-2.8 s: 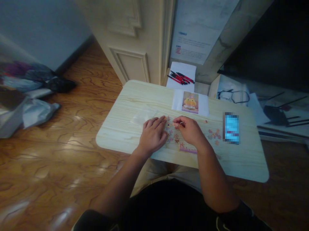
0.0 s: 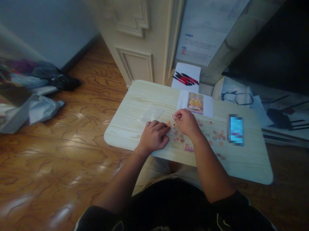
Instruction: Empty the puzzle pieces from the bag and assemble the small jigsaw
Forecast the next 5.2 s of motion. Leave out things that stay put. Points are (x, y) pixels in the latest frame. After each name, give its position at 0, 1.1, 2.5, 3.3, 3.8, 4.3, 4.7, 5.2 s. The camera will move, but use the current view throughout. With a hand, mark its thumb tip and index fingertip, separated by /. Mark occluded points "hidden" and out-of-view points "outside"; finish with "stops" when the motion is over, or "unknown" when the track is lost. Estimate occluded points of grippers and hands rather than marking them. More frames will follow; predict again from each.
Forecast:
left hand: (166, 136)/(171, 129) (169, 135)/(168, 132) (173, 152)/(177, 144) (173, 151)/(178, 140) (173, 151)/(179, 139) (172, 150)/(177, 139) stops
right hand: (175, 117)/(175, 117) (176, 132)/(177, 130) (181, 132)/(177, 132) (182, 131)/(176, 132) (181, 132)/(176, 132) (179, 132)/(175, 133) stops

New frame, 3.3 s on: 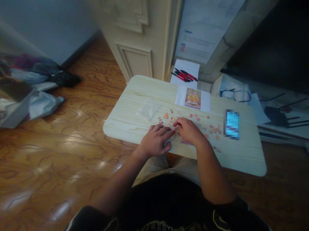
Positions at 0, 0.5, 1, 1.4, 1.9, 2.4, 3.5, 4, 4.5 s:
small pale pink jigsaw piece: (175, 126) (174, 125) (174, 126) (175, 127) (174, 127) (172, 131) (213, 125) (205, 118) (209, 121)
left hand: (170, 143)/(175, 133) (170, 144)/(176, 132) (169, 143)/(175, 133) (169, 143)/(174, 132) (170, 143)/(174, 133) (168, 138)/(169, 133) (191, 141)/(194, 133) (189, 140)/(189, 138) (190, 140)/(190, 138)
right hand: (179, 125)/(174, 126) (178, 125)/(173, 125) (176, 125)/(173, 127) (177, 127)/(175, 128) (177, 127)/(175, 128) (174, 132)/(172, 133) (218, 131)/(213, 127) (207, 118)/(204, 118) (209, 123)/(208, 121)

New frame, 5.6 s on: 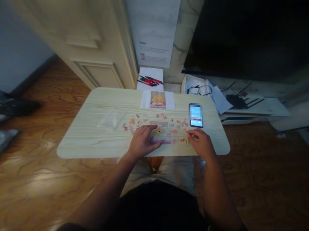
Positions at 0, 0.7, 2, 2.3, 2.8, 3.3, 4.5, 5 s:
small orange-pink jigsaw piece: hidden hidden hidden hidden (190, 126) (183, 120) (163, 120) (161, 122)
left hand: (161, 140)/(157, 128) (161, 142)/(161, 133) (161, 143)/(160, 139) (162, 144)/(164, 134) (162, 147)/(165, 134) (161, 145)/(161, 141) (159, 135)/(157, 127) (159, 135)/(157, 127)
right hand: (190, 135)/(186, 132) (191, 136)/(188, 134) (187, 131)/(184, 126) (184, 134)/(182, 133) (191, 125)/(189, 126) (185, 119)/(184, 121) (165, 122)/(163, 121) (162, 123)/(161, 124)

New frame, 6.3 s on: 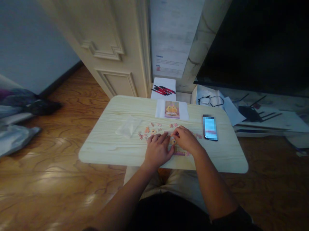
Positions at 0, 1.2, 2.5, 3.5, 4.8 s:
small orange-pink jigsaw piece: (173, 135) (192, 124) hidden hidden hidden
left hand: (174, 146)/(172, 138) (176, 152)/(175, 140) (183, 155)/(185, 143) (174, 156)/(176, 148) (144, 144)/(147, 139)
right hand: (176, 135)/(174, 135) (193, 127)/(191, 124) (203, 141)/(200, 136) (185, 143)/(182, 141) (165, 139)/(157, 133)

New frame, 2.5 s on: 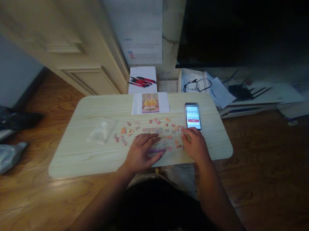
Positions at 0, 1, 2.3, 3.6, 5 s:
left hand: (161, 153)/(162, 140) (153, 155)/(155, 146) (120, 148)/(122, 142) (124, 149)/(107, 134) (128, 152)/(126, 141)
right hand: (184, 134)/(180, 129) (165, 139)/(162, 137) (143, 139)/(134, 134) (134, 148)/(131, 139) (166, 136)/(159, 131)

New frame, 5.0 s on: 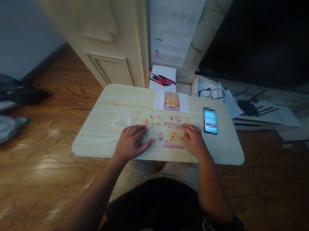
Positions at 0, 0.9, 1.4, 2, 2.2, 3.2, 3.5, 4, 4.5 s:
left hand: (150, 142)/(149, 131) (172, 156)/(173, 135) (186, 157)/(187, 136) (181, 153)/(182, 139) (180, 155)/(182, 141) (169, 151)/(172, 139) stops
right hand: (186, 134)/(179, 127) (190, 150)/(190, 136) (200, 155)/(203, 141) (197, 150)/(196, 141) (192, 145)/(188, 140) (192, 144)/(186, 139) (191, 143)/(184, 139) stops

